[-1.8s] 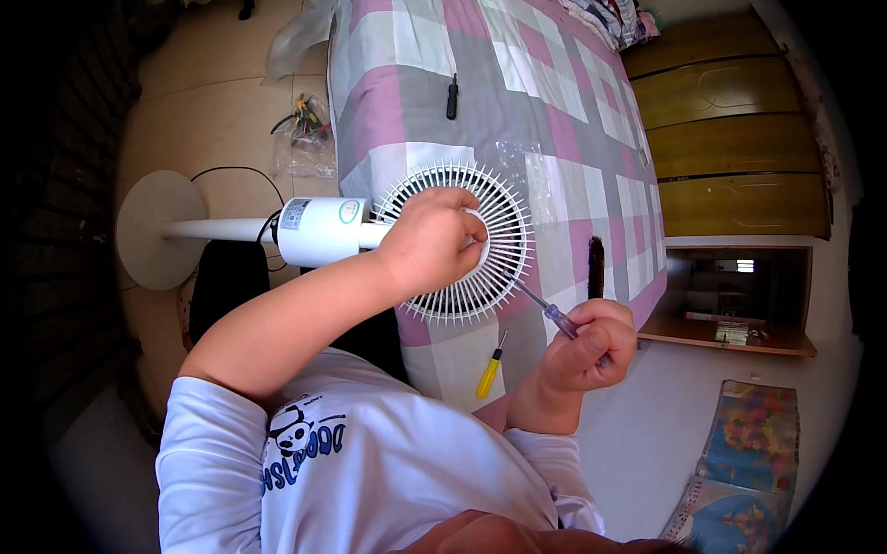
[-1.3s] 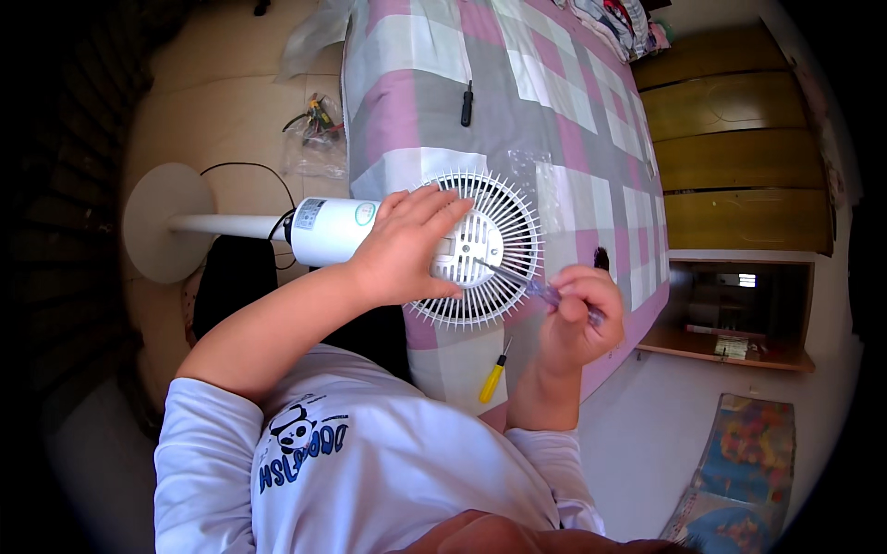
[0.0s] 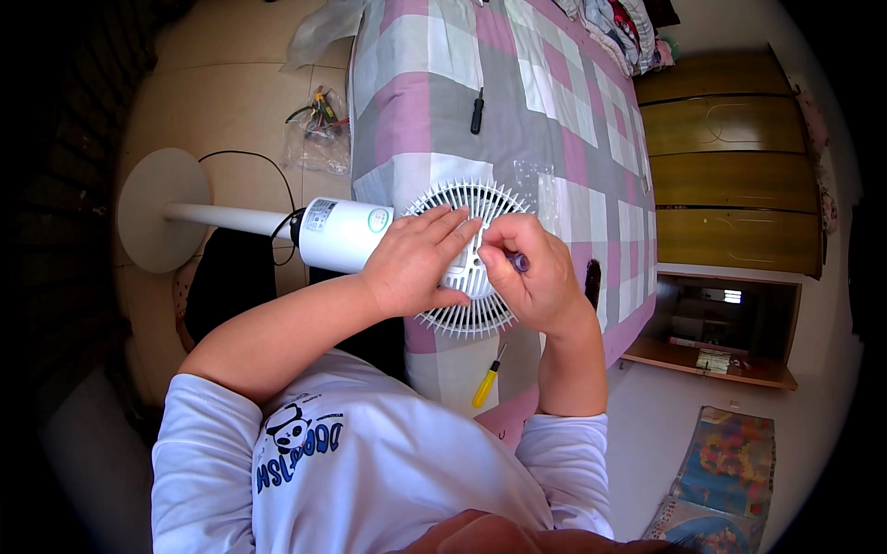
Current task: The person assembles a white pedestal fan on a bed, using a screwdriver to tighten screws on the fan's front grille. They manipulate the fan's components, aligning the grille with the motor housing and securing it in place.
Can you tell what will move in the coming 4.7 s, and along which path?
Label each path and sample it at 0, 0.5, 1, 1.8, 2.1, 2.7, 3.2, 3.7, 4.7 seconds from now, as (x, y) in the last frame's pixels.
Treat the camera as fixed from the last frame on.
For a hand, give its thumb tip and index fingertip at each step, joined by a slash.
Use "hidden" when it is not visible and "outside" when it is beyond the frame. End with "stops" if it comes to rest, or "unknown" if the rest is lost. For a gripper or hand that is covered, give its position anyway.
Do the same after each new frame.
purple-handled screwdriver: (511, 258) (506, 261) (515, 260) (495, 248) (501, 253) (498, 248) (498, 255) (497, 256) (506, 254)
left hand: (458, 299)/(475, 221) (488, 279)/(487, 262) (438, 289)/(472, 223) (484, 266)/(473, 258) (492, 273)/(475, 263) (492, 262)/(497, 259) (493, 267)/(490, 254) (494, 268)/(488, 253) (488, 264)/(478, 250)
right hand: (480, 254)/(492, 240) (471, 269)/(477, 246) (543, 245)/(506, 280) (486, 227)/(445, 220) (506, 248)/(475, 227) (498, 239)/(474, 235) (503, 237)/(470, 235) (492, 243)/(489, 230) (521, 287)/(489, 257)

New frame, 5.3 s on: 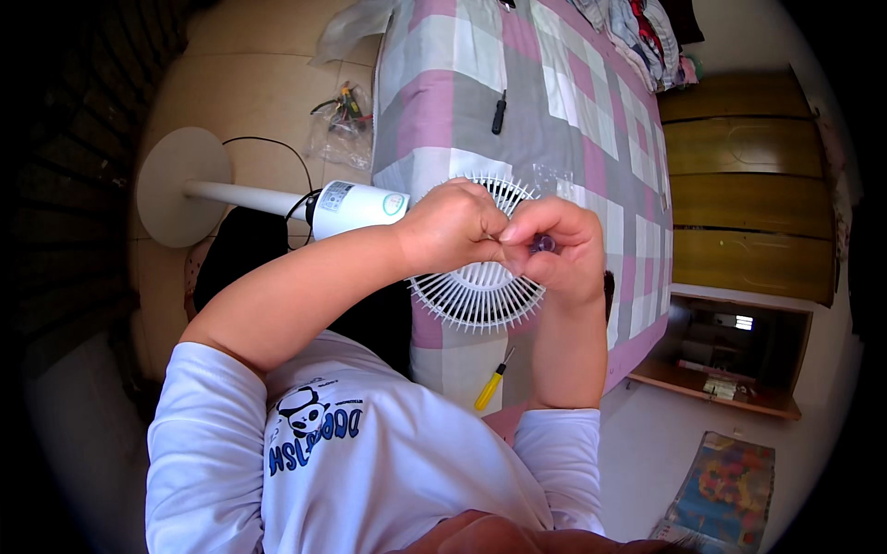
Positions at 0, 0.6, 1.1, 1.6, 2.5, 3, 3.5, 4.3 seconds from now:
purple-handled screwdriver: (532, 242) (510, 257) (637, 276) (562, 287) (529, 304) (530, 305) (547, 301) (572, 263)
left hand: (506, 261)/(498, 246) (474, 281)/(496, 237) (469, 285)/(505, 235) (469, 291)/(511, 255) (462, 290)/(504, 264) (463, 290)/(506, 262) stops
right hand: (530, 268)/(505, 235) (469, 265)/(473, 250) (636, 279)/(639, 257) (541, 271)/(548, 260) (499, 290)/(518, 273) (499, 289)/(518, 270) (522, 290)/(536, 273) (567, 267)/(581, 249)

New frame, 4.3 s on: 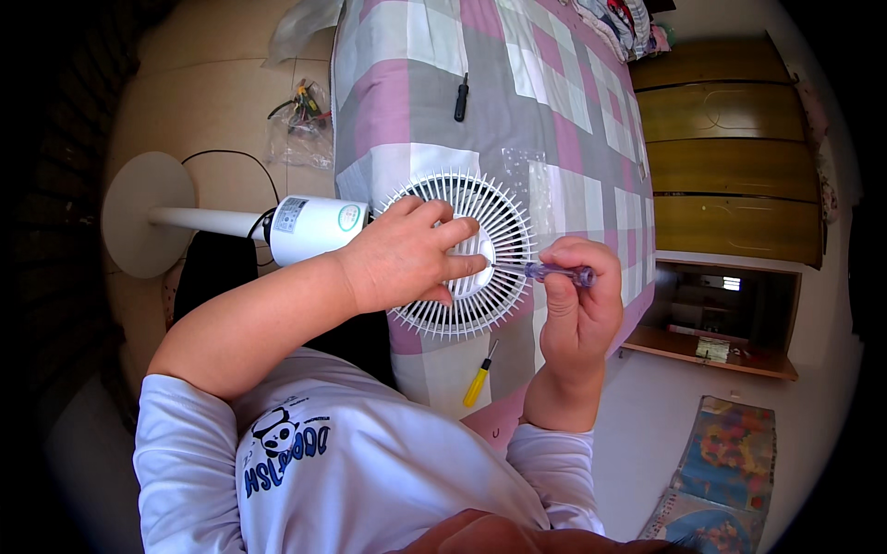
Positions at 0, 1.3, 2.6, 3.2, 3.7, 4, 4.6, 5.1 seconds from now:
purple-handled screwdriver: (546, 271) (529, 264) (521, 264) (519, 276) (514, 267) (513, 270) stops
left hand: (438, 299)/(484, 265) (437, 296)/(482, 241) (440, 293)/(478, 246) unknown
right hand: (541, 277)/(556, 254) (499, 266)/(524, 249) (482, 276)/(504, 251) (511, 279)/(514, 268) (501, 274)/(511, 256) (491, 281)/(510, 262) (485, 274)/(504, 262) (495, 289)/(512, 269)

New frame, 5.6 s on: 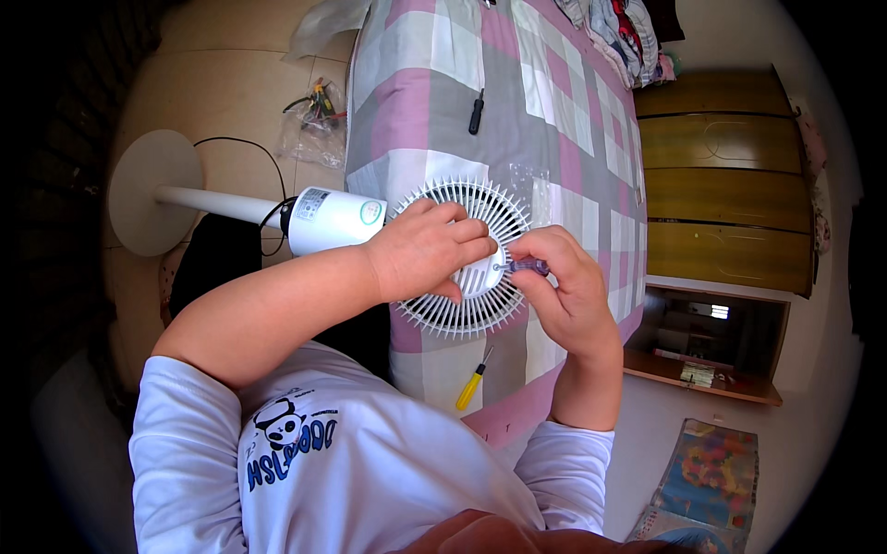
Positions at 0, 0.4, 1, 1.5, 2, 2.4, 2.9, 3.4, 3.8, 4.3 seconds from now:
purple-handled screwdriver: (524, 266) (528, 278) (528, 278) (526, 271) (527, 282) (530, 259) (534, 286) (536, 278) (528, 273) (525, 278)
right hand: (506, 275)/(516, 247) (504, 293)/(529, 269) (507, 294)/(519, 265) (502, 282)/(529, 259) (517, 288)/(518, 270) (505, 268)/(530, 250) (538, 295)/(515, 273) (524, 291)/(526, 265) (503, 287)/(532, 263) (498, 296)/(521, 265)

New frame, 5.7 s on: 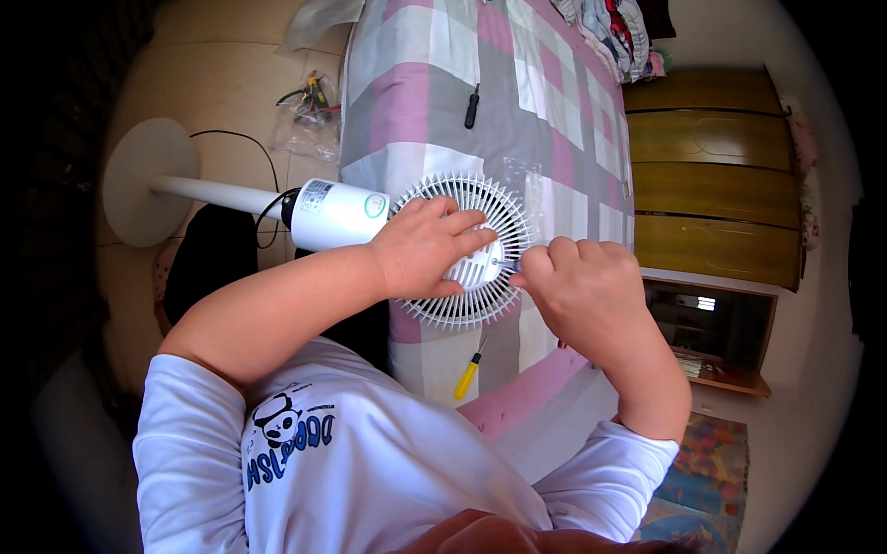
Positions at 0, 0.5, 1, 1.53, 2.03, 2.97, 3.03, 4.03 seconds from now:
white pedestal fan: (367, 217) (372, 222) (373, 222) (360, 222) (360, 224) (347, 213) (347, 216) (391, 223)
purple-handled screwdriver: (539, 276) (547, 272) (548, 245) (539, 305) (506, 305) (503, 295) (505, 291) (548, 275)
left hand: (450, 285)/(489, 234) (454, 287)/(493, 238) (455, 290)/(494, 236) (435, 292)/(475, 214) (305, 260)/(339, 171) (271, 222)/(287, 181) (272, 225)/(287, 183) (306, 233)/(316, 197)
right hand: (519, 278)/(553, 279) (551, 289)/(547, 271) (564, 268)/(564, 249) (544, 316)/(538, 303) (512, 319)/(507, 292) (499, 308)/(495, 291) (504, 308)/(500, 291) (549, 285)/(544, 263)

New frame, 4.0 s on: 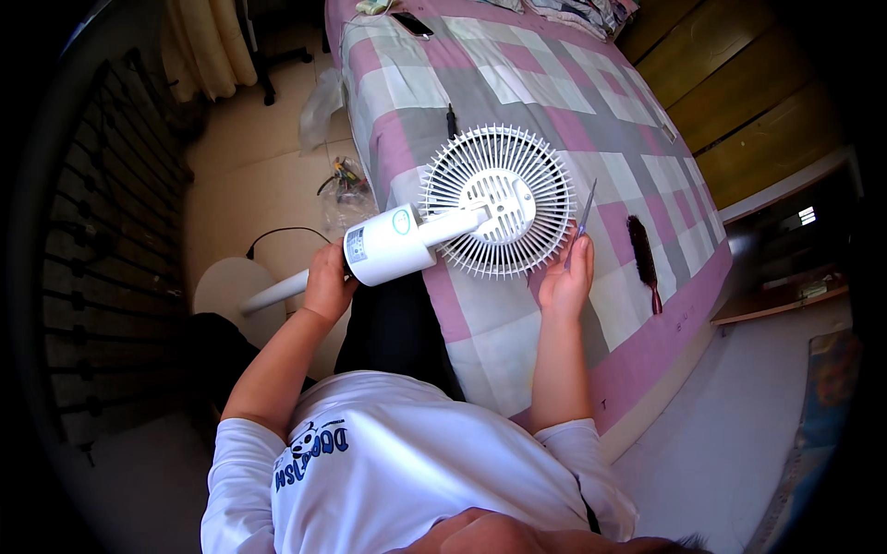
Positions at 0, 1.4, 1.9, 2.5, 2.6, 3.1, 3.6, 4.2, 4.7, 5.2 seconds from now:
white pedestal fan: (410, 240) (419, 272) (406, 274) (434, 258) (435, 254) (437, 251) hidden hidden hidden (440, 247)
purple-handled screwdriver: (579, 231) (559, 205) (566, 232) (543, 282) (546, 275) (539, 264) (530, 253) (529, 246) (529, 243) (534, 225)
left hand: (355, 275)/(350, 243) (370, 326)/(358, 292) (360, 326)/(352, 288) (462, 261)/(456, 177) (476, 254)/(477, 170) (478, 257)/(481, 176) unknown
right hand: (583, 240)/(571, 222) (563, 211)/(549, 202) (568, 239)/(560, 230) (534, 287)/(546, 270) (539, 283)/(552, 266) (533, 268)/(544, 249) (528, 265)/(535, 241) (528, 257)/(534, 235) (528, 255)/(535, 233) (534, 251)/(535, 240)

